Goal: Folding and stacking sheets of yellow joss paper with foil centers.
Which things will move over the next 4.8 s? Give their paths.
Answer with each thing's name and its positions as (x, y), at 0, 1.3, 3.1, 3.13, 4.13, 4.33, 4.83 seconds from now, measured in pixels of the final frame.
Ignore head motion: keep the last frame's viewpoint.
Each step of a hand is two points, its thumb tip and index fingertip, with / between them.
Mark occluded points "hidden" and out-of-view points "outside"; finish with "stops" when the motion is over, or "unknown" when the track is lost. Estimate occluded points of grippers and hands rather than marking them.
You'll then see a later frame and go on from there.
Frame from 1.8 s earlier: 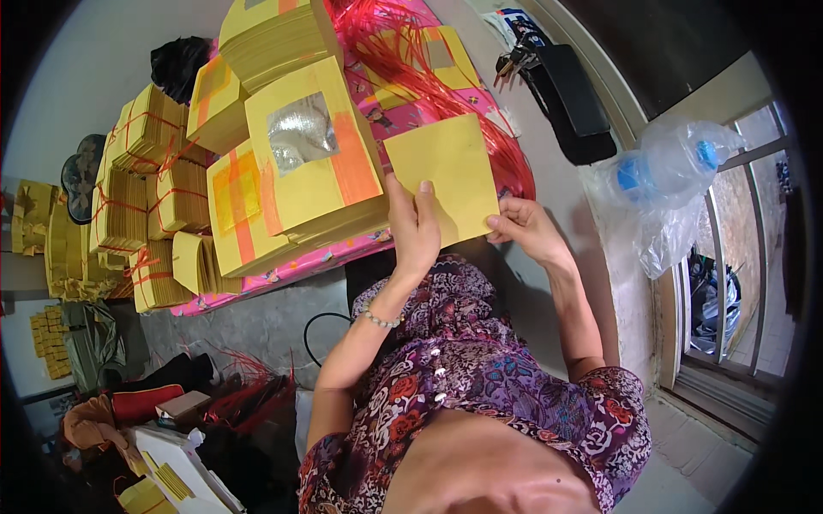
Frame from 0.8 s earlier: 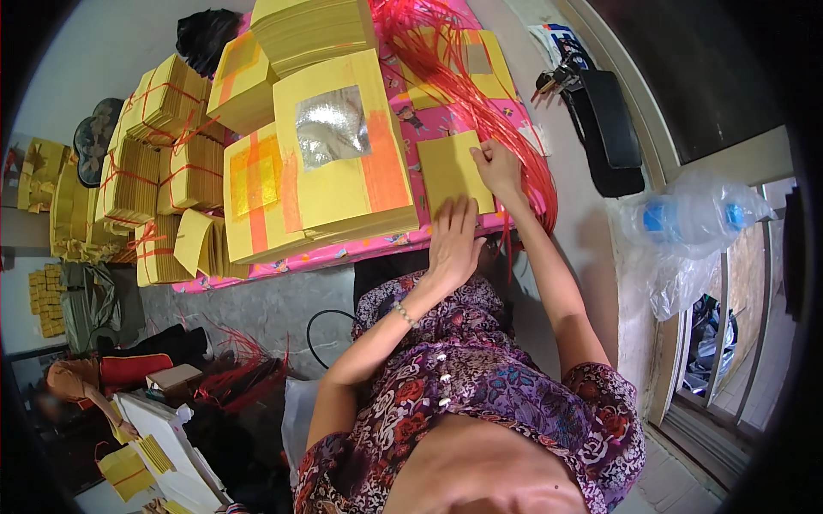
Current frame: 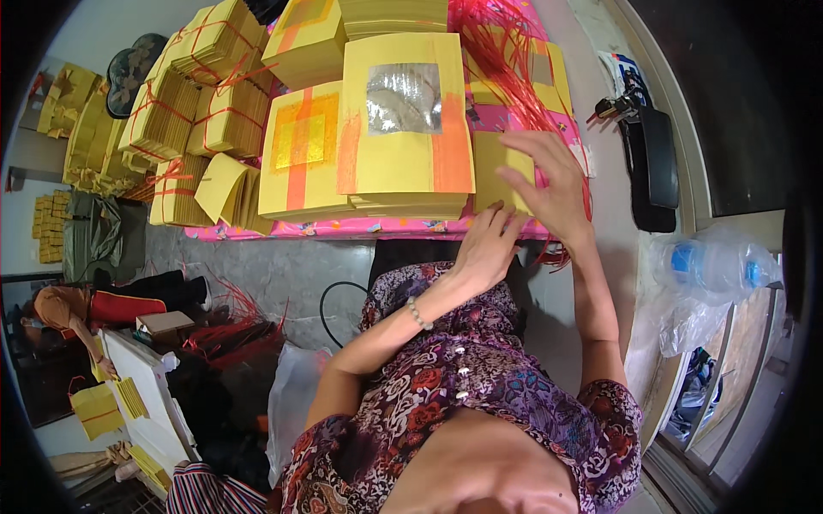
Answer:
yellow joss paper sheaf: (405, 116) (408, 110) (413, 93) (412, 93) (399, 49) (392, 47) (442, 71)
left hand: (514, 249)/(520, 211) (417, 184)/(416, 175) (403, 169)/(419, 106) (401, 172)/(417, 107) (389, 80)/(384, 74) (386, 77)/(385, 73) (396, 95)/(369, 63)
right hand: (505, 168)/(511, 136) (470, 167)/(471, 164) (463, 121)/(446, 103) (464, 118)/(446, 101) (474, 77)/(483, 55) (453, 92)/(454, 76) (449, 95)/(458, 54)

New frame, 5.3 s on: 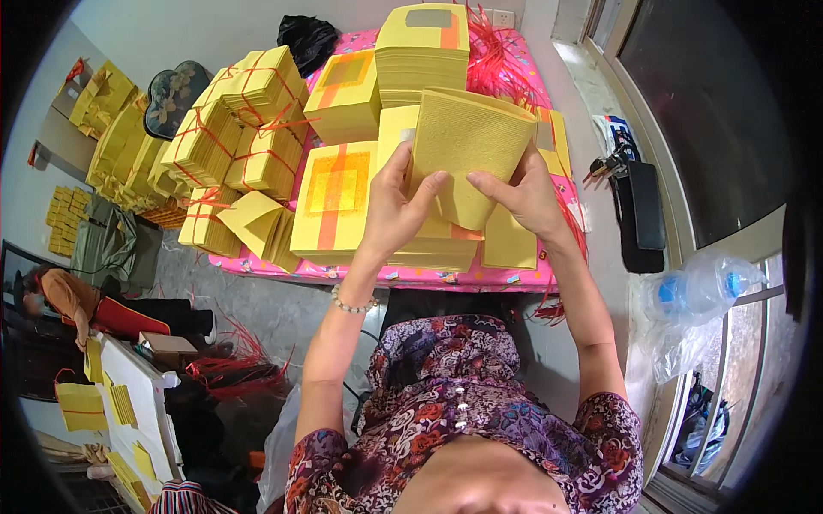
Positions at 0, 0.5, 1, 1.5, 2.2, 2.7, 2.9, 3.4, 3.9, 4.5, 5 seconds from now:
yellow joss paper sheaf: (468, 154) (454, 159) (449, 163) (456, 166) (457, 165) (453, 164) (457, 164) (454, 167) (459, 165) (489, 185) (511, 213)
left hand: (446, 176)/(435, 142) (443, 153)/(436, 125) (441, 158)/(426, 126) (449, 171)/(433, 130) (447, 164)/(435, 128) (441, 155)/(434, 127) (441, 151)/(438, 127) (440, 152)/(439, 136) (442, 153)/(438, 133) (470, 178)/(463, 154) (492, 200)/(487, 176)
right hand: (472, 176)/(484, 126) (462, 156)/(473, 115) (460, 164)/(471, 119) (465, 179)/(479, 125) (492, 134)/(478, 125) (488, 136)/(477, 138) (480, 151)/(472, 156) (475, 170)/(469, 176) (480, 198)/(474, 197) (516, 180)/(508, 175) (551, 171)/(539, 176)

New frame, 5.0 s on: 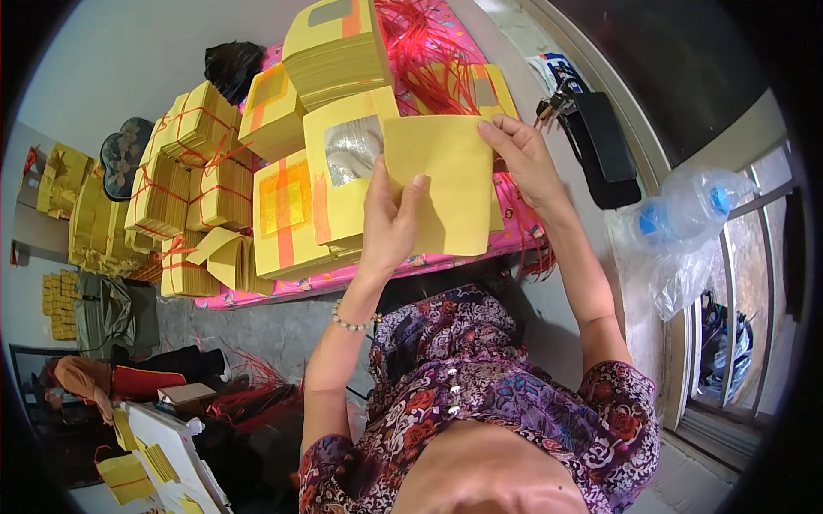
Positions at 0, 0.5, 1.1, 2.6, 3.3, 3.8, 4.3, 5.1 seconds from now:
yellow joss paper sheaf: (438, 182) (476, 177) (499, 180) (466, 186) (427, 177) stops
left hand: (423, 173)/(414, 149) (448, 160)/(440, 139) (476, 168)/(461, 149) (474, 273)/(475, 231) (480, 271)/(480, 231) (446, 263)/(452, 246) (386, 232)/(385, 214) (381, 219)/(380, 213)
right hand: (482, 124)/(472, 133) (504, 163)/(489, 166) (513, 193)/(509, 197) (488, 206)/(498, 212) (495, 205)/(500, 181) (439, 221)/(430, 190) (428, 217)/(428, 204) (421, 203)/(423, 188)

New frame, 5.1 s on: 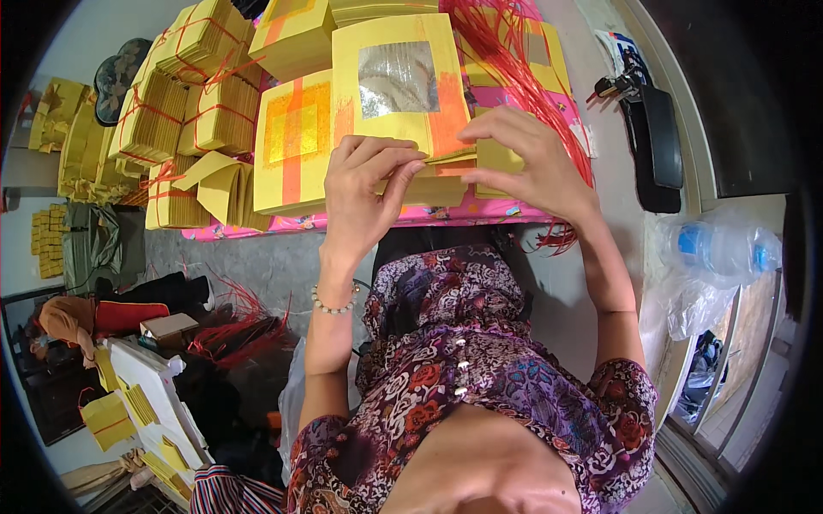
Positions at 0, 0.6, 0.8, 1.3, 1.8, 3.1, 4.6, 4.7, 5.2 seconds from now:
yellow joss paper sheaf: (400, 93) (398, 78) (384, 60) (382, 66) (382, 72) (472, 84) (450, 112) (447, 120) (418, 95)
left hand: (416, 166)/(417, 158) (400, 148)/(415, 105) (370, 140)/(384, 88) (316, 116)/(328, 109) (319, 118)/(326, 107) (379, 117)/(386, 92) (412, 123)/(429, 93) (411, 124)/(440, 96) (394, 112)/(401, 88)
right hand: (470, 158)/(475, 140) (470, 127)/(465, 98) (474, 107)/(478, 55) (489, 59)/(506, 15) (498, 37)/(492, 9) (620, 194)/(531, 116) (524, 140)/(468, 128) (507, 152)/(450, 148) (519, 166)/(475, 179)

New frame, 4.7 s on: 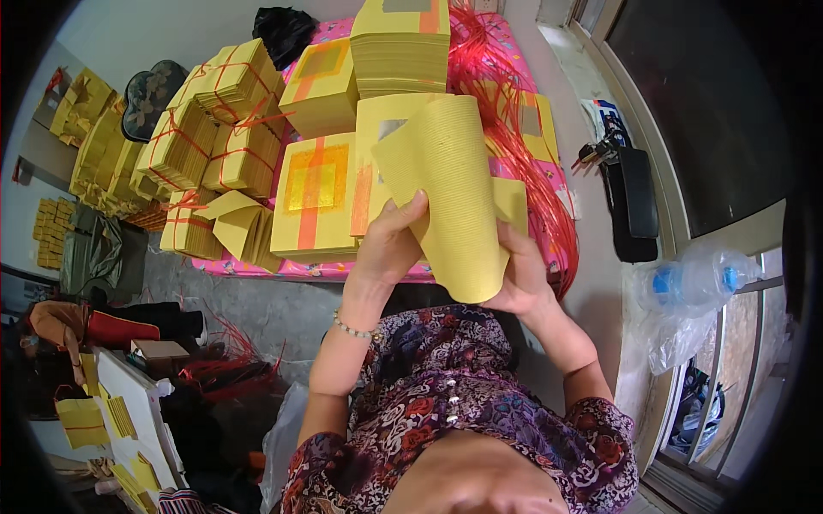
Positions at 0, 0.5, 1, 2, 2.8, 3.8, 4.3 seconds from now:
yellow joss paper sheaf: (447, 186) (425, 164) (445, 160) (447, 158) (445, 168) (452, 158) (451, 163)
left hand: (419, 188)/(443, 166) (407, 178)/(413, 159) (440, 189)/(430, 160) (432, 179)/(416, 140) (435, 191)/(421, 161) (441, 156)/(426, 119) (445, 160)/(430, 123)
right hand: (495, 214)/(448, 210) (504, 225)/(468, 237) (453, 194)/(462, 138) (454, 175)/(469, 135) (472, 166)/(466, 146) (469, 146)/(471, 129) (472, 149)/(472, 127)

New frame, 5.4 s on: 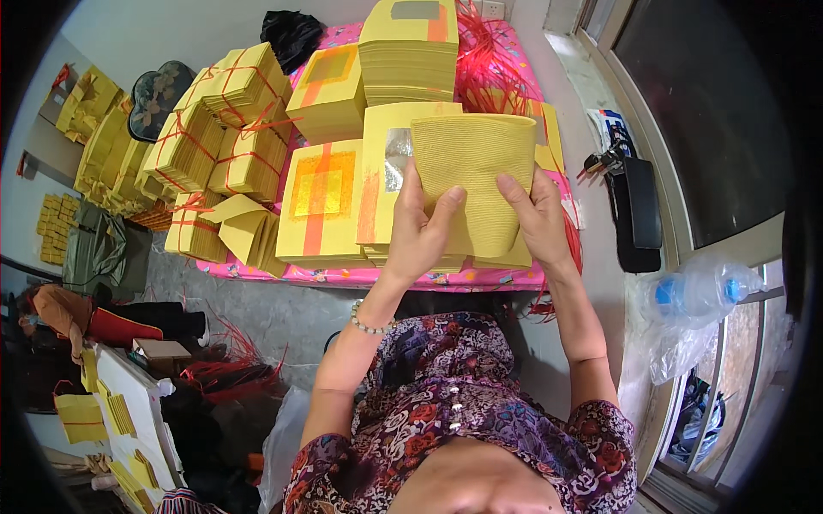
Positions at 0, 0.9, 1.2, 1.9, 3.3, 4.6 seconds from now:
yellow joss paper sheaf: (475, 180) (525, 210) (529, 212) (529, 224) (512, 279) (500, 227)
left hand: (461, 187)/(444, 146) (520, 200)/(514, 172) (522, 203)/(518, 179) (520, 214)/(515, 195) (503, 274)/(498, 253) (490, 256)/(475, 225)
right hand: (502, 176)/(493, 149) (566, 168)/(553, 168) (556, 203)/(540, 200) (548, 245)/(535, 243) (545, 249)/(539, 253) (516, 205)/(520, 203)

